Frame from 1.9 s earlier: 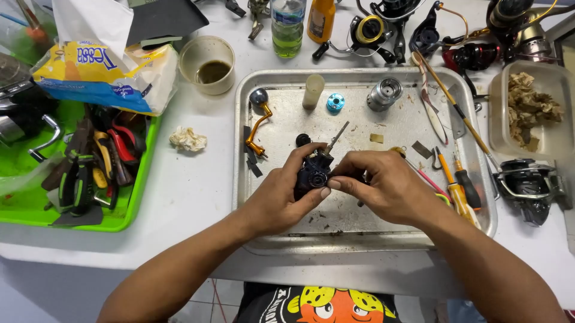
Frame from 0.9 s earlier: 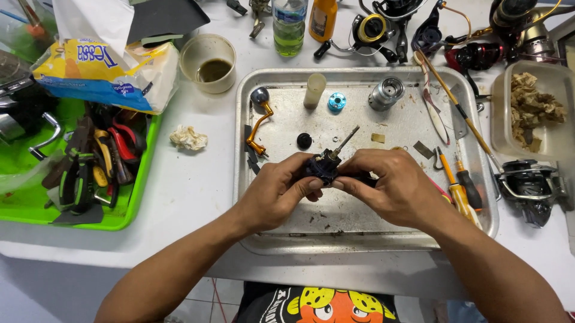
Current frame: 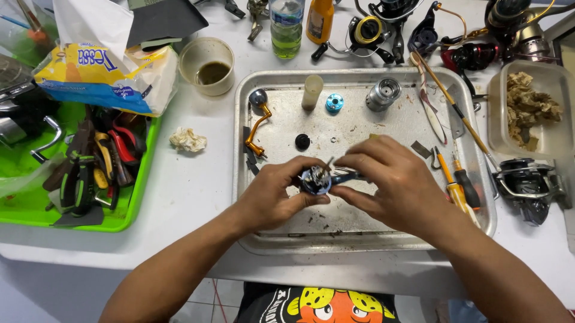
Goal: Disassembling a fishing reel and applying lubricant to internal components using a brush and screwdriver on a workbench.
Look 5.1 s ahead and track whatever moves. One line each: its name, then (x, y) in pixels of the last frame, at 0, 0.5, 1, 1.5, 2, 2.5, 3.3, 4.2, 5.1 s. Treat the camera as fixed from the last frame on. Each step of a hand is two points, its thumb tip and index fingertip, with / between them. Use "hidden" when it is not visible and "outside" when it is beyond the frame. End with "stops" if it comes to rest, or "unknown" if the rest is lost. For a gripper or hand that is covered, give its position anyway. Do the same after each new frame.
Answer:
dark blue fishing reel body: (315, 180) (265, 124) (280, 148) (297, 166) (305, 186) (308, 186) (312, 188) (249, 128) (247, 135)
left hand: (326, 198)/(329, 166) (274, 131)/(274, 116) (300, 166)/(289, 132) (309, 186)/(309, 142) (316, 204)/(319, 169) (318, 205)/(324, 170) (319, 208)/(324, 170) (255, 134)/(252, 113) (261, 142)/(249, 97)
right hand: (333, 187)/(336, 162) (275, 211)/(276, 201) (266, 214)/(263, 207) (343, 199)/(354, 177) (335, 184)/(341, 180) (339, 185)/(342, 181) (335, 188)/(339, 181) (352, 151)/(351, 151) (368, 212)/(365, 200)

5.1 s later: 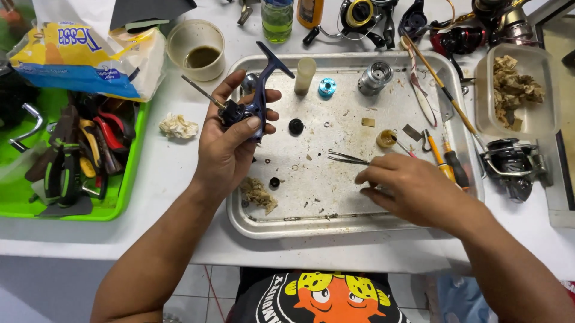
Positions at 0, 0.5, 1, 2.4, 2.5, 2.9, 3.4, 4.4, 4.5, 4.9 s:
dark blue fishing reel body: (242, 115) (246, 117) (253, 119) (261, 126) stops
left hand: (257, 121)/(243, 77) (261, 123)/(251, 79) (268, 126)/(258, 81) (275, 136)/(264, 86) (276, 137)/(266, 86) stops
right hand: (363, 193)/(360, 182) (340, 205)/(338, 201) (333, 218)/(337, 212) (321, 204)/(324, 199) (323, 192)/(327, 189) (316, 204)/(321, 195) (315, 192)/(317, 188) (318, 181)/(318, 172) (315, 182)/(314, 176) (303, 187)/(306, 183)

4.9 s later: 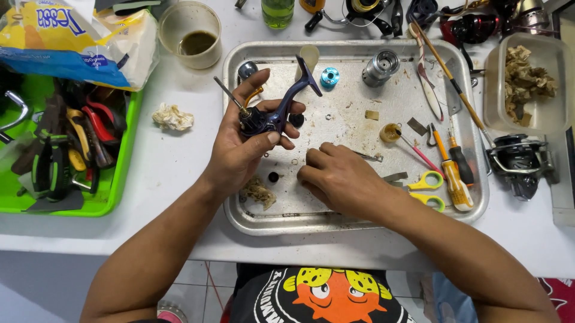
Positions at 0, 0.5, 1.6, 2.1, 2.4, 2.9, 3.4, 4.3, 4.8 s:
right hand: (303, 183)/(306, 178) (339, 172)/(336, 163) (342, 190)/(333, 185) (330, 188)/(330, 181) (326, 187)/(329, 181) (339, 171)/(336, 163) (327, 184)/(320, 180) (342, 180)/(347, 172) (330, 183)/(330, 175)

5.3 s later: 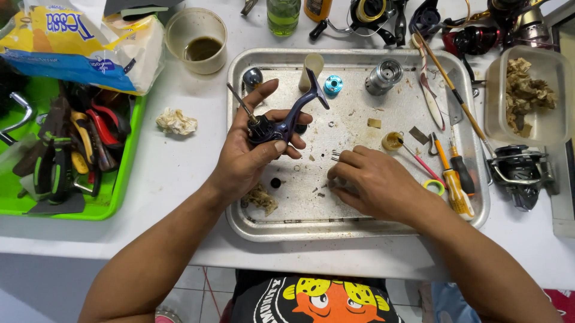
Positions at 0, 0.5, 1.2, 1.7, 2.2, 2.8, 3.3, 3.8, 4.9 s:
dark blue fishing reel body: (269, 130) (268, 130) (279, 137) (298, 161) (288, 154) (275, 156) (274, 154) (279, 163) (277, 164)
tiny metal reel part: hidden hidden (330, 182) (314, 166) (328, 153) (317, 152) (325, 143) (316, 150) (314, 153)
left hand: (284, 144)/(275, 84) (284, 144)/(274, 85) (293, 152)/(287, 94) (314, 175)/(311, 117) (313, 170)/(313, 127) (309, 163)/(293, 123) (310, 166)/(305, 142) (311, 157)/(313, 142) (309, 154)/(310, 147)
right hand: (331, 190)/(332, 179) (327, 190)/(328, 181) (333, 187)/(334, 182) (315, 165)/(320, 161) (333, 155)/(336, 150) (323, 152)/(320, 152) (332, 143)/(330, 141) (318, 150)/(315, 148) (344, 139)/(338, 141)

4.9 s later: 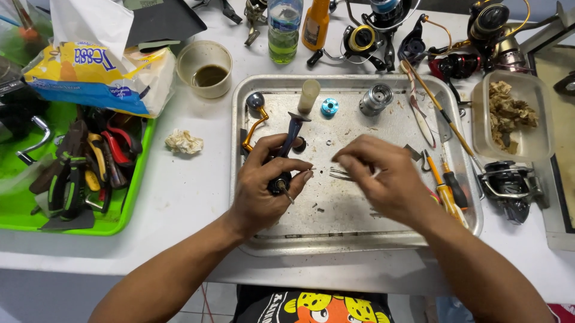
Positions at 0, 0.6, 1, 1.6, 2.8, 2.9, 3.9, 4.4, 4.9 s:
dark blue fishing reel body: (279, 180) (276, 167) (278, 168) (279, 170) (279, 171) (280, 171) (283, 181) stops
small pink-handled brush: (433, 195) (408, 175) (423, 142) (434, 148) (427, 152) (424, 152) (379, 192) (375, 199) (377, 199)
left hand: (309, 170)/(310, 165) (305, 165)/(306, 161) (308, 167)/(308, 163) (309, 168)/(310, 166) (310, 170)/(310, 165) (311, 171)/(310, 166) (316, 181)/(315, 169) stops
right hand: (342, 157)/(336, 160) (407, 183)/(413, 177) (421, 152)/(426, 130) (417, 152)/(409, 146) (413, 153)/(406, 152) (409, 153)/(403, 152) (366, 193)/(354, 185) (363, 197)/(352, 190) (367, 195)/(359, 189)

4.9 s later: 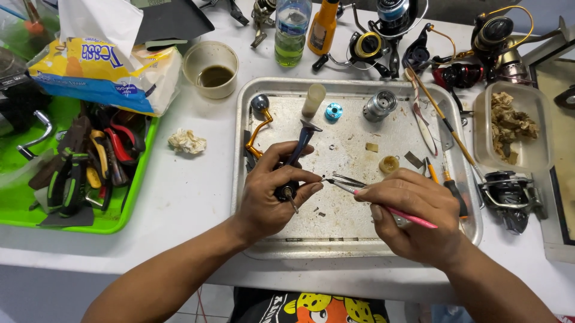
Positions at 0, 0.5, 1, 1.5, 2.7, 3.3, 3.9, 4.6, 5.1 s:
dark blue fishing reel body: (287, 186) (288, 187) (290, 191) (287, 186) (285, 182) (287, 186) (290, 194) (293, 199) (301, 202)
small pink-handled brush: (383, 205) (381, 207) (379, 209) (388, 204) (378, 216) (382, 216) (393, 208) (393, 195) (389, 212)
tiny metal reel part: (323, 181) (325, 183) (327, 187) (326, 186) (323, 183) (325, 186) (328, 195) (332, 201) (335, 206)
left hand: (320, 186)/(318, 177) (322, 188)/(320, 178) (323, 190)/(323, 180) (321, 190)/(322, 181) (320, 187)/(320, 181) (320, 191)/(321, 185) (324, 198)/(325, 189) (328, 205)/(324, 196) (330, 207)/(328, 200)
right hand: (372, 200)/(363, 194) (369, 203)/(361, 195) (368, 205)/(357, 198) (377, 202)/(364, 197) (368, 214)/(357, 201) (374, 216)/(362, 202) (387, 206)/(366, 205) (386, 196)/(369, 194) (379, 212)/(366, 213)

